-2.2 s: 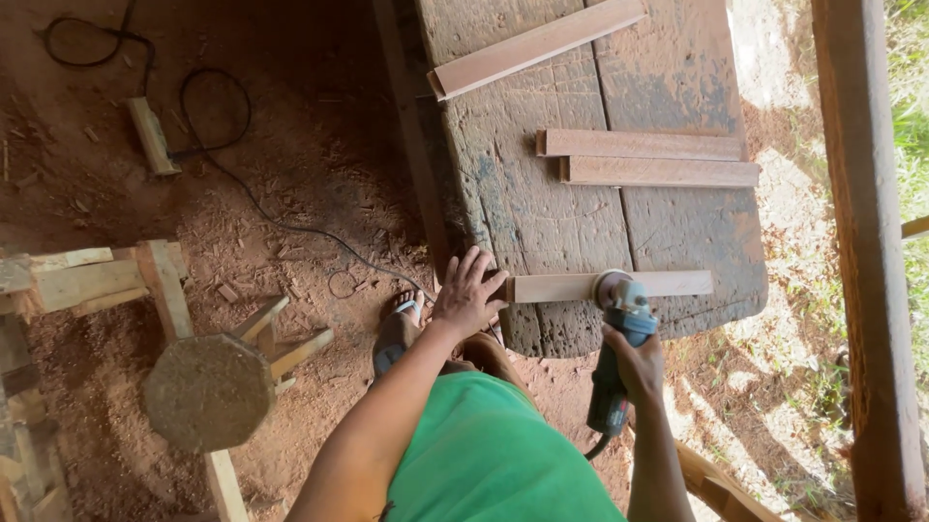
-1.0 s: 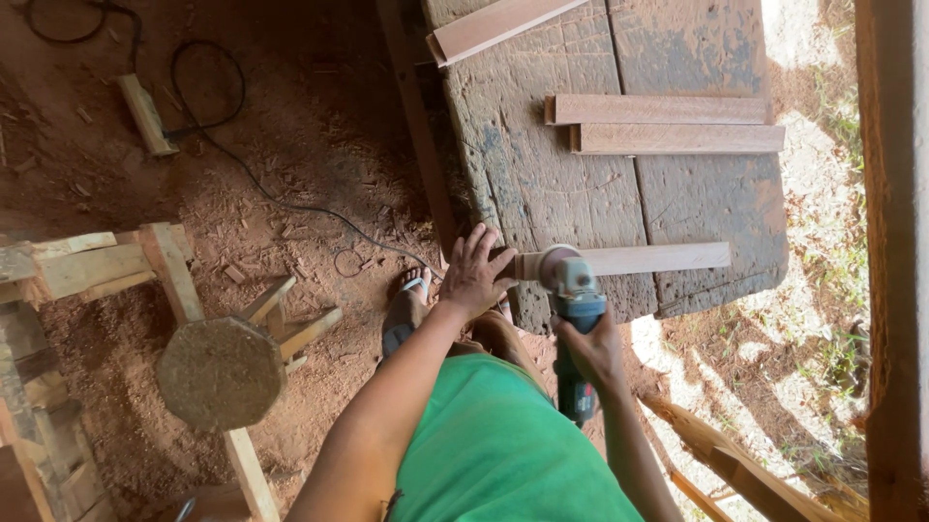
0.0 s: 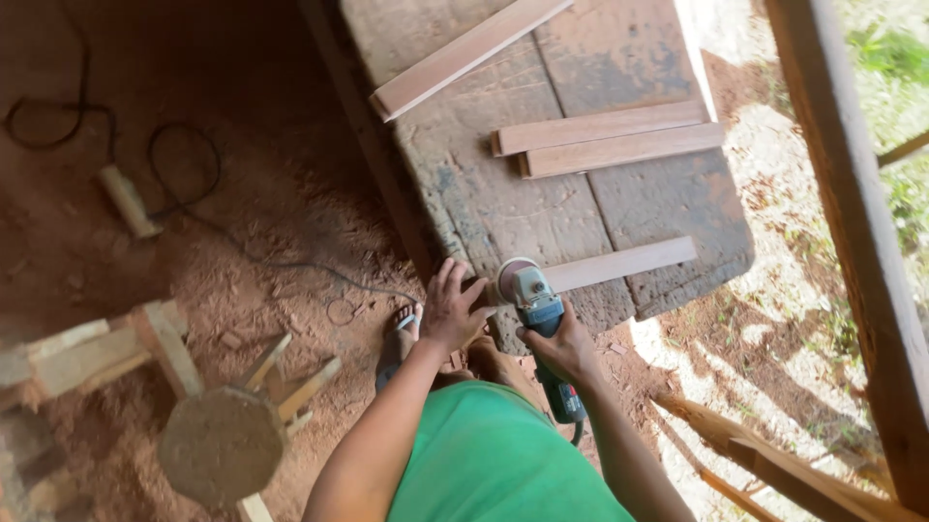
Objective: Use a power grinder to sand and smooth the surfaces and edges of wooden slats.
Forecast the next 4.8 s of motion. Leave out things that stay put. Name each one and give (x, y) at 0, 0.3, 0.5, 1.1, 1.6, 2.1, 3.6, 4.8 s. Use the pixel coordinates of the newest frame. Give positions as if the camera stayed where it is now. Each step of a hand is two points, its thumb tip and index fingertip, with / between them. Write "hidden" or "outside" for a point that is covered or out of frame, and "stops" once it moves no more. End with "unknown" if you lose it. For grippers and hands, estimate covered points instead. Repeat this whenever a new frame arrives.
blue angle grinder: (541, 325) (582, 323) (607, 324) (651, 319) (689, 311) (715, 336) (610, 329) (700, 345)
wooden slat: (592, 270) (599, 272) (604, 274) (588, 280) (580, 279) (593, 285) (542, 281) (550, 286)
left hand: (494, 311)/(484, 281) (495, 313)/(486, 282) (496, 315)/(487, 283) (500, 305)/(482, 288) (499, 304)/(482, 287) (517, 326)/(509, 285) (449, 300)/(465, 268) (455, 306)/(472, 274)
right hand: (509, 333)/(541, 303) (546, 323)/(577, 302) (571, 316)/(600, 301) (631, 311)/(653, 293) (672, 298)/(690, 290) (706, 321)/(718, 320) (587, 329)/(610, 306) (689, 330)/(705, 322)

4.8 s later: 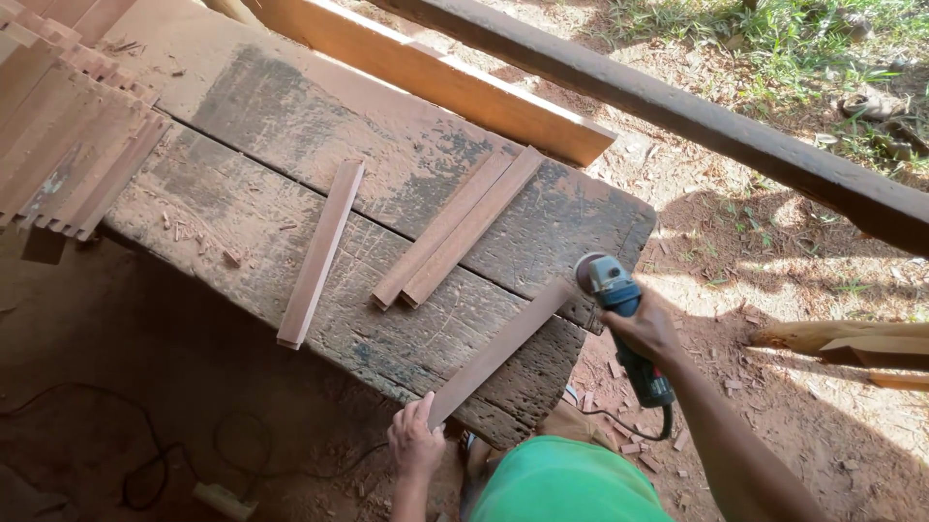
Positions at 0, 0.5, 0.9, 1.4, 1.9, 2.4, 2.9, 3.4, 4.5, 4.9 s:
blue angle grinder: (624, 319) (580, 349) (569, 353) (566, 354) (605, 334) (576, 335) (541, 363) (477, 409) (509, 379) (463, 406)
wooden slat: (499, 351) (498, 356) (493, 364) (492, 365) (497, 358) (490, 357) (488, 350) (491, 342) (470, 354) (471, 343)
left hand: (435, 430)/(428, 395) (438, 434)/(431, 398) (437, 442)/(430, 404) (437, 444)/(430, 407) (442, 439)/(432, 403) (432, 435)/(413, 410) (429, 435)/(413, 404) (434, 427)/(419, 399) (411, 430)/(413, 420) (418, 417)/(420, 408)
right hand: (598, 319)/(619, 293) (562, 359)/(579, 321) (560, 362)/(574, 326) (557, 364)/(570, 328) (582, 334)/(606, 308) (555, 340)/(570, 310) (509, 375)/(534, 339) (452, 432)/(469, 380) (473, 403)/(500, 368) (439, 438)/(455, 391)

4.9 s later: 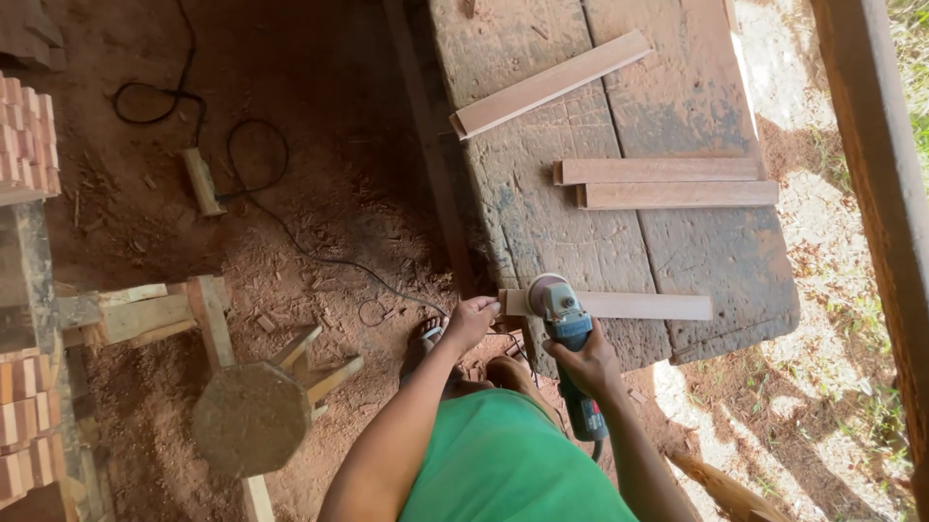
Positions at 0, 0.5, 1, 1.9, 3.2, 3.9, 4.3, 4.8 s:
blue angle grinder: (572, 345) (617, 357) (725, 494) (721, 504) (577, 347) (597, 352) (739, 385) (687, 399)
wooden slat: (604, 304) (595, 310) (707, 371) (799, 402) (608, 309) (608, 305) (614, 312) (601, 302)
left hand: (499, 309)/(502, 303) (507, 309)/(502, 302) (674, 399)/(676, 392) (797, 449)/(793, 440) (506, 314)/(516, 294) (510, 317)/(508, 292) (512, 319)/(509, 294) (498, 294)/(488, 277)
right hand: (534, 348)/(566, 326) (589, 358)/(613, 345) (727, 476)/(741, 480) (727, 481)/(729, 489) (551, 356)/(573, 324) (565, 359)/(594, 328) (713, 358)/(733, 369) (663, 394)/(684, 379)

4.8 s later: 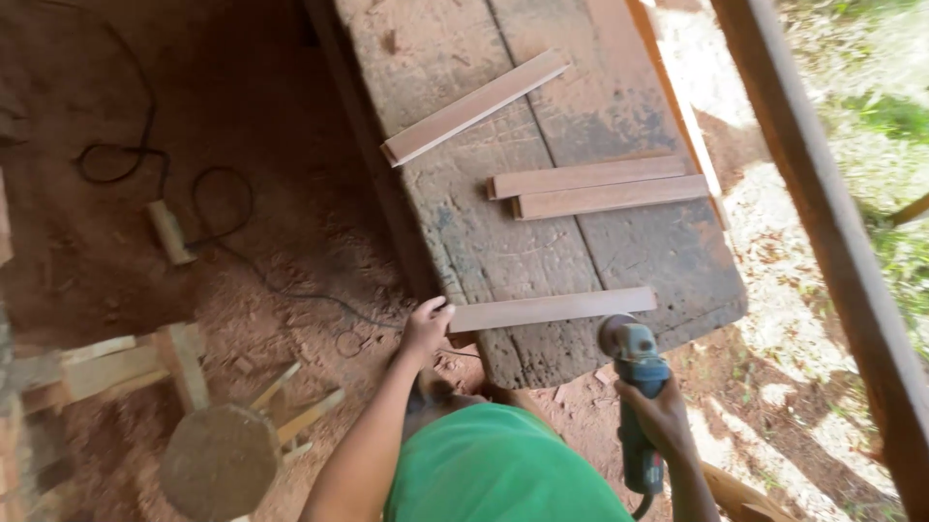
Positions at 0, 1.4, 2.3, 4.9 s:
blue angle grinder: (640, 391) (616, 368) (651, 459) (693, 493)
wooden slat: (549, 309) (559, 309) (557, 312) (491, 134)
wooden slat: (613, 196) (613, 196) (613, 196) (648, 317)
left hand: (448, 314)/(440, 299) (456, 310)/(455, 309) (469, 353)/(464, 314) (566, 348)/(558, 331)
right hand: (616, 390)/(637, 373) (581, 366)/(605, 352) (647, 452)/(650, 456) (669, 492)/(694, 490)

